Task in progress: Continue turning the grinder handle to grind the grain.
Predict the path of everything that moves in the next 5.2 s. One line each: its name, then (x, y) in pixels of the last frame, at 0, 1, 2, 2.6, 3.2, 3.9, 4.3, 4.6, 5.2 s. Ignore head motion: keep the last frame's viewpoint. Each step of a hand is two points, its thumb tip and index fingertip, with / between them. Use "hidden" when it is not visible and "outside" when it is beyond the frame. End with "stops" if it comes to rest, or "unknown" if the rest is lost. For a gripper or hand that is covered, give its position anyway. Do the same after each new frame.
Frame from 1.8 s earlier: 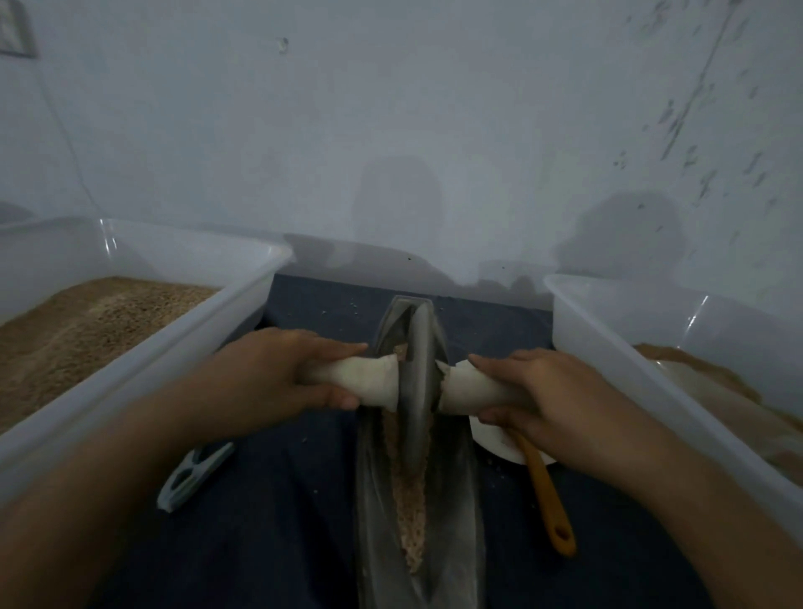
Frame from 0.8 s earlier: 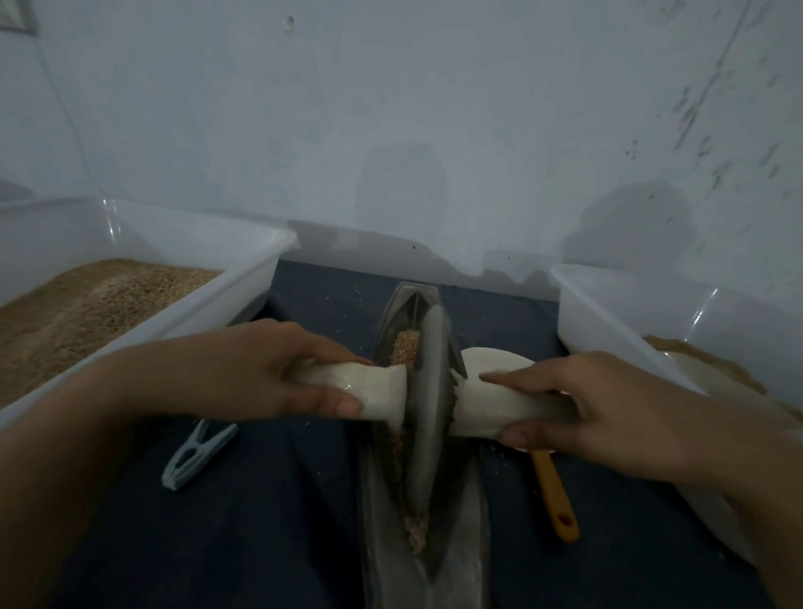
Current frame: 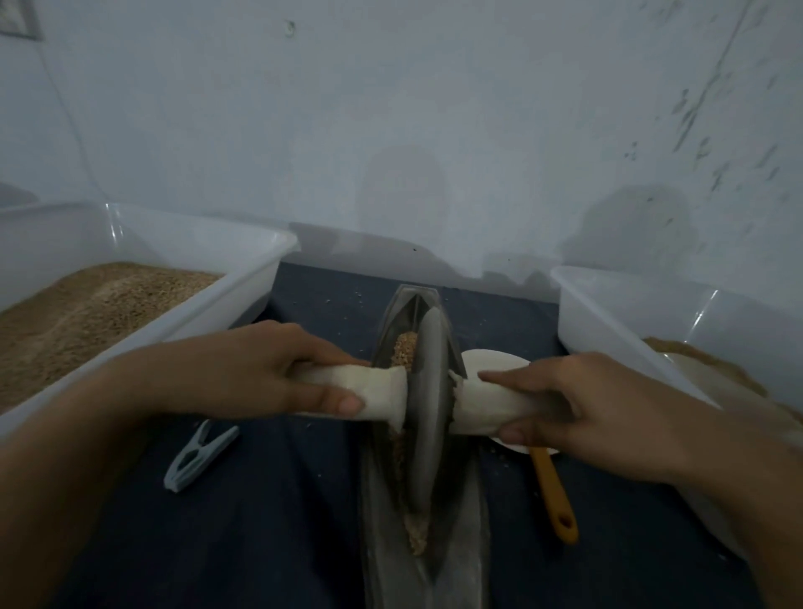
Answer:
metal grinding wheel with white handles: (429, 402) (420, 349) (426, 376) (424, 352) (423, 354) (427, 367) (433, 396) (426, 375) (435, 408)
left hand: (372, 397)/(395, 379) (370, 367)/(377, 305) (370, 384)/(389, 340) (372, 364)/(380, 304) (370, 364)/(380, 310) (378, 381)/(397, 324) (366, 411)/(395, 363) (375, 392)/(399, 339) (360, 424)/(400, 357)
right hand: (485, 433)/(457, 373) (470, 362)/(465, 301) (474, 400)/(456, 334) (467, 366)/(462, 305) (468, 367)/(463, 304) (472, 385)/(464, 319) (490, 431)/(458, 378) (475, 395)/(462, 329) (496, 457)/(468, 389)

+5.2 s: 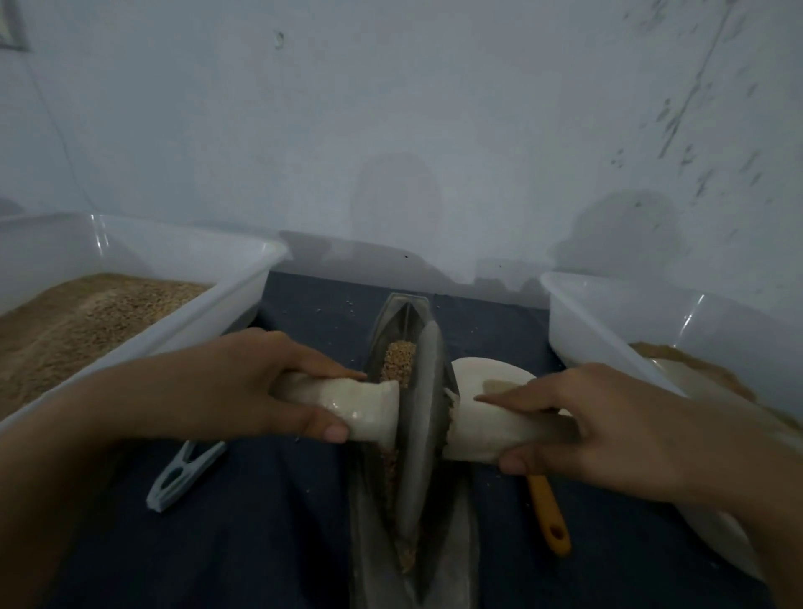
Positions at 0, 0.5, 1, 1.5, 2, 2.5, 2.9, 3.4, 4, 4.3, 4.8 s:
metal grinding wheel with white handles: (423, 421) (416, 377) (415, 373) (421, 423) (412, 374) (411, 368) (422, 406) (414, 362) (415, 379) (414, 380) (412, 366)
left hand: (346, 439)/(388, 369) (363, 401)/(383, 334) (364, 394)/(384, 332) (346, 432)/(386, 391) (356, 400)/(378, 330) (358, 393)/(379, 327) (345, 415)/(384, 362) (359, 378)/(378, 308) (358, 385)/(384, 332) (362, 389)/(382, 335) (356, 386)/(377, 320)
right hand: (486, 470)/(456, 401) (460, 393)/(448, 330) (460, 389)/(451, 326) (485, 463)/(455, 399) (459, 390)/(447, 327) (457, 380)/(451, 318) (478, 440)/(450, 382) (460, 376)/(454, 314) (462, 398)/(450, 332) (464, 401)/(449, 334) (459, 381)/(453, 318)

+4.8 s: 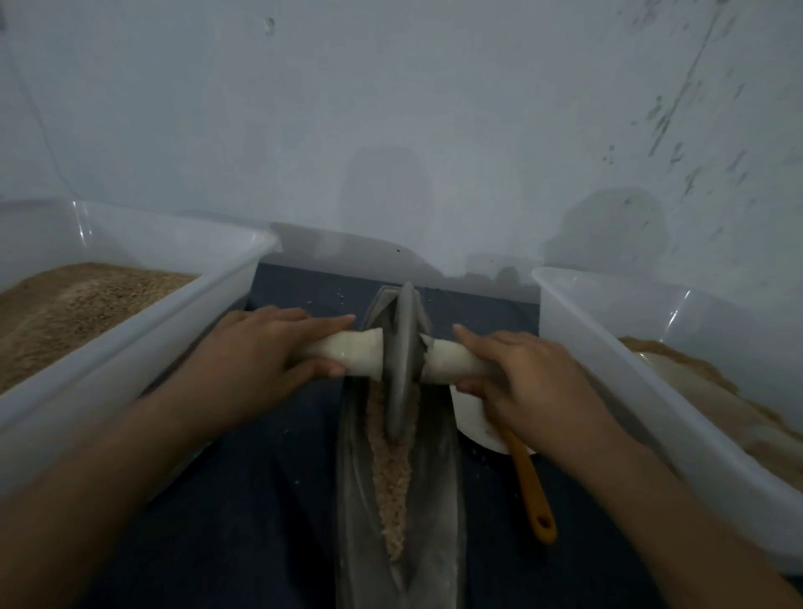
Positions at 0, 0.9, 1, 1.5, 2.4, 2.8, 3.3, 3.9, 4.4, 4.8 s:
metal grinding wheel with white handles: (403, 358) (402, 353) (405, 365) (405, 359) (403, 353) (409, 407) (408, 383) (406, 354) (406, 398) (405, 368)
left hand: (346, 377)/(369, 312) (347, 369)/(363, 301) (359, 381)/(371, 314) (347, 378)/(372, 310) (348, 369)/(364, 301) (341, 400)/(373, 383) (353, 387)/(372, 342) (361, 363)/(365, 303) (345, 392)/(375, 371) (346, 385)/(371, 327)
right hand: (450, 373)/(445, 310) (449, 371)/(446, 309) (452, 386)/(443, 323) (451, 377)/(445, 314) (450, 366)/(444, 305) (473, 447)/(438, 391) (460, 405)/(435, 345) (453, 371)/(450, 310) (464, 427)/(437, 372) (456, 387)/(441, 324)

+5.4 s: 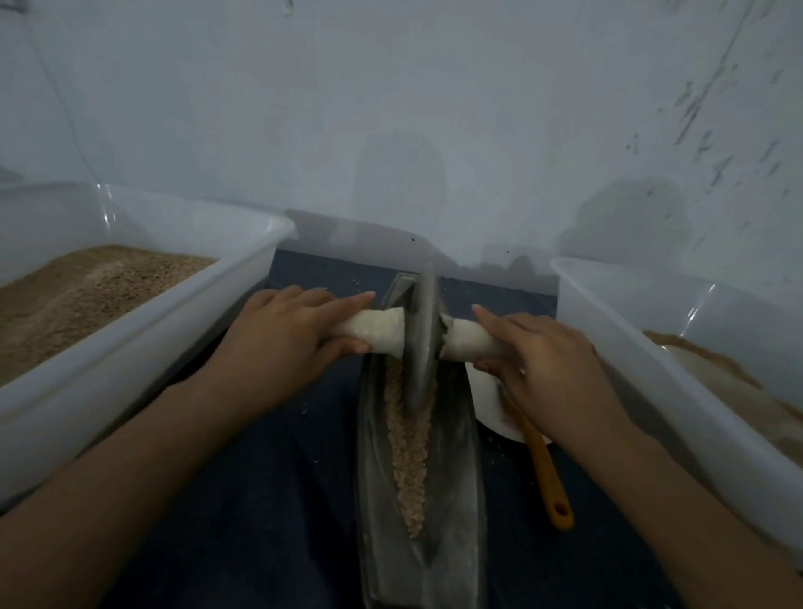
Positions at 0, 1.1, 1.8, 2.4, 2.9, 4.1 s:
metal grinding wheel with white handles: (423, 335) (436, 394) (430, 384) (424, 354) (418, 346) (433, 393)
left hand: (368, 349)/(381, 281) (366, 389)/(396, 357) (365, 378)/(382, 367) (370, 364)/(387, 315) (363, 359)/(383, 309) (356, 389)/(399, 357)
right hand: (471, 350)/(466, 290) (497, 436)/(464, 389) (488, 419)/(455, 377) (473, 373)/(458, 311) (466, 360)/(457, 298) (492, 433)/(465, 370)

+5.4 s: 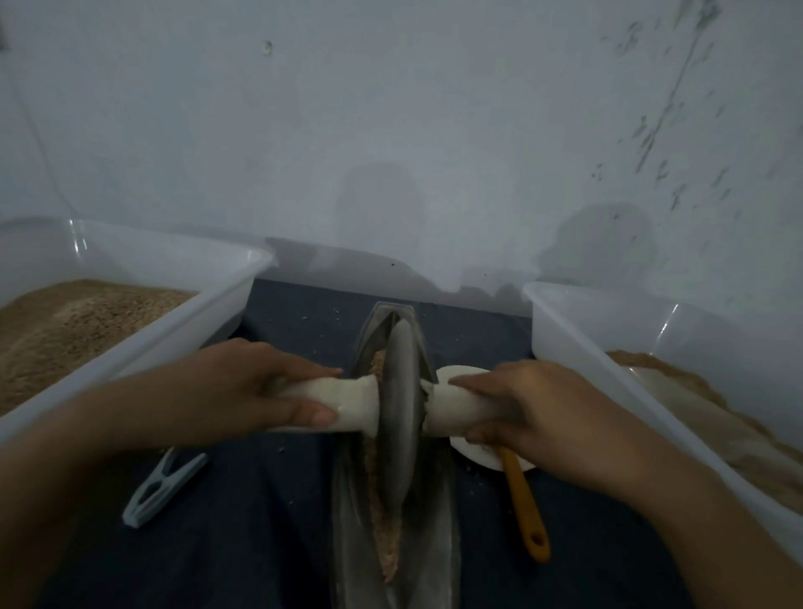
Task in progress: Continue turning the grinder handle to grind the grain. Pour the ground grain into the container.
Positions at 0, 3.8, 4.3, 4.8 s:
metal grinding wheel with white handles: (400, 408) (457, 327) stops

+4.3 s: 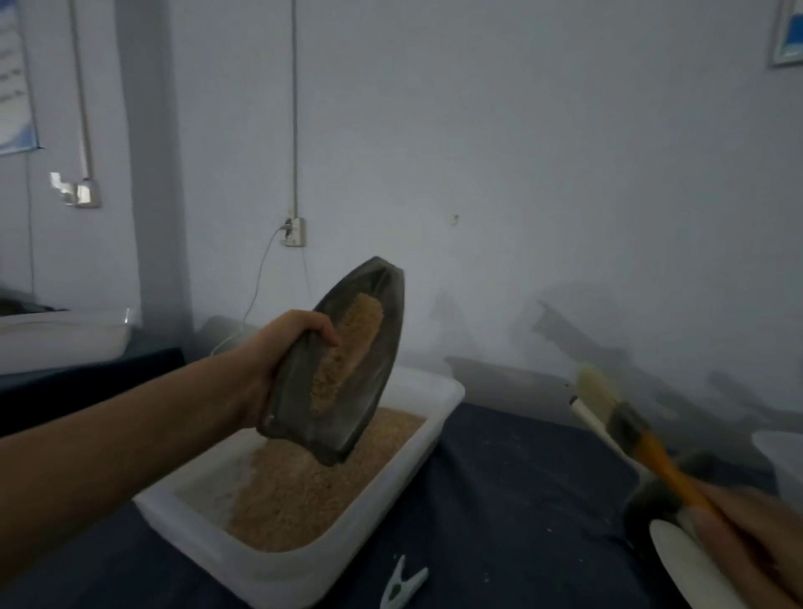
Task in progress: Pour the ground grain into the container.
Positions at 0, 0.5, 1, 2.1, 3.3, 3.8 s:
orange-handled brush: hidden hidden (420, 355) (378, 367) (305, 442) (317, 427)

